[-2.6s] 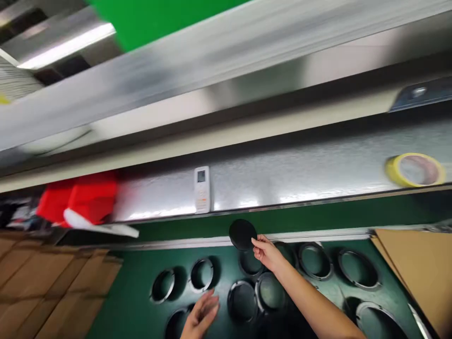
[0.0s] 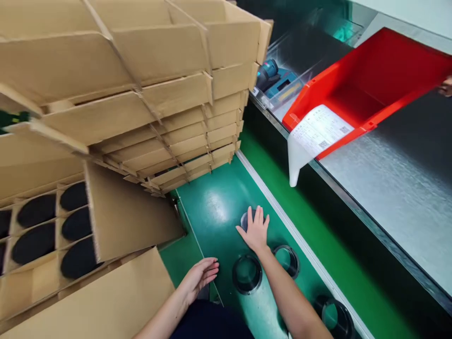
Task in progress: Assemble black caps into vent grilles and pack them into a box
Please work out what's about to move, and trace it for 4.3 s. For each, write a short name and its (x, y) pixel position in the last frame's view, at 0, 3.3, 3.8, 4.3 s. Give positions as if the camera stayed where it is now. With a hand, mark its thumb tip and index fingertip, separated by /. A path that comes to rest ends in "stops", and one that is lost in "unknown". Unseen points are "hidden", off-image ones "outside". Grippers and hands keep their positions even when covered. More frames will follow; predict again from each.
right hand: (242, 225)/(254, 206) outside outside unknown

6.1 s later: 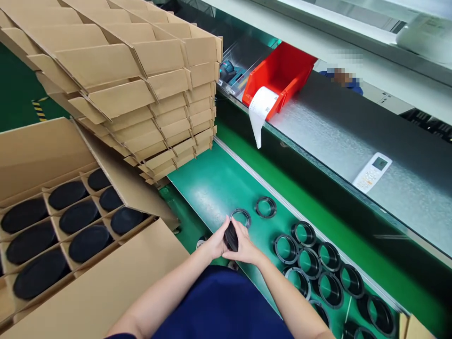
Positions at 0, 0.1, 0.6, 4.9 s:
round black vent grille: (231, 236) (234, 230) (235, 218) outside
left hand: (229, 218)/(242, 229) (226, 215)/(238, 224) (193, 238)/(198, 242) outside
right hand: (223, 258)/(232, 220) (227, 246)/(238, 215) (229, 220)/(240, 204) unknown

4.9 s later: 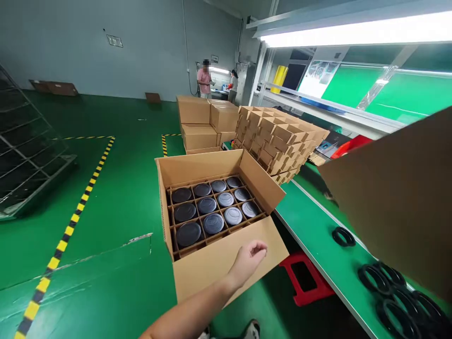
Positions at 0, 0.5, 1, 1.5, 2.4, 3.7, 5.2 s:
flat cardboard sheet: hidden hidden hidden (196, 194) (229, 195) hidden hidden
cardboard box with dividers: (215, 218) (215, 218) (215, 218) (212, 213) (216, 217) (217, 245) (210, 247)
left hand: (266, 256)/(267, 254) (224, 270)/(227, 270) (171, 222)/(176, 217) (151, 225)/(159, 222) (213, 215)/(218, 203) (208, 192)/(216, 187) (236, 174)/(242, 169)

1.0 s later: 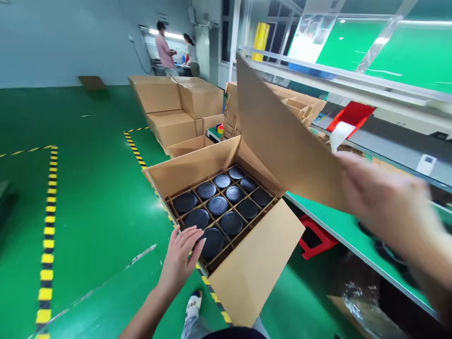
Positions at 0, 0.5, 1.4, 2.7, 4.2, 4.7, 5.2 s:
flat cardboard sheet: hidden (208, 199) (239, 189) hidden hidden hidden hidden
cardboard box with dividers: (222, 217) (221, 210) (222, 211) (230, 237) (224, 240) (224, 235) (212, 227)
left hand: (202, 244)/(205, 237) (178, 257)/(187, 250) (228, 214)/(231, 201) (214, 191)/(221, 183) (235, 164)/(239, 156) (238, 159)/(239, 164) (211, 158)/(211, 162)

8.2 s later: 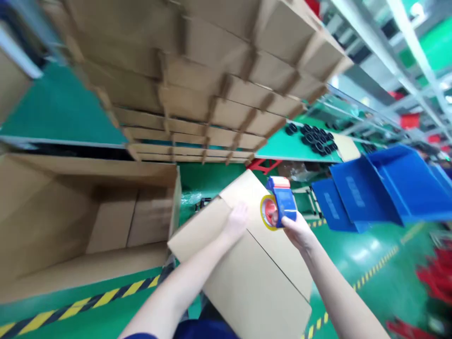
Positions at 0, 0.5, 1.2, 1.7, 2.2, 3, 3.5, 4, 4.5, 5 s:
cardboard box with dividers: hidden (260, 258) (255, 235) (257, 239) (241, 241) (253, 228) (252, 251) (254, 244) stops
blue and orange tape dispenser: (278, 202) (271, 203) (214, 181) (217, 183) (344, 237) (342, 310) (337, 264) (293, 237) (239, 203) (234, 200)
right hand: (282, 220)/(276, 211) (263, 215)/(263, 209) (213, 193)/(217, 190) (215, 194)/(217, 194) (319, 251)/(319, 251) (309, 299)/(302, 306) (306, 271)/(309, 273) unknown

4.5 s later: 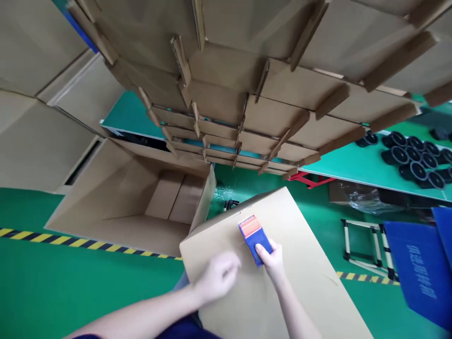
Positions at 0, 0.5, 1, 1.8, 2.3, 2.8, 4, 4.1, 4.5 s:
blue and orange tape dispenser: (255, 239) (253, 239) (257, 255) (256, 256) (256, 250) hidden outside outside outside
left hand: (239, 264)/(244, 264) (250, 217)/(245, 218) (228, 184)/(227, 185) (241, 204)/(237, 207) (252, 189)/(247, 193) (252, 202)/(252, 188) (316, 315)/(314, 287) (320, 326)/(318, 296) outside/(321, 319)
right hand: (254, 246)/(255, 250) (252, 243)/(255, 250) (256, 255)/(263, 268) stops

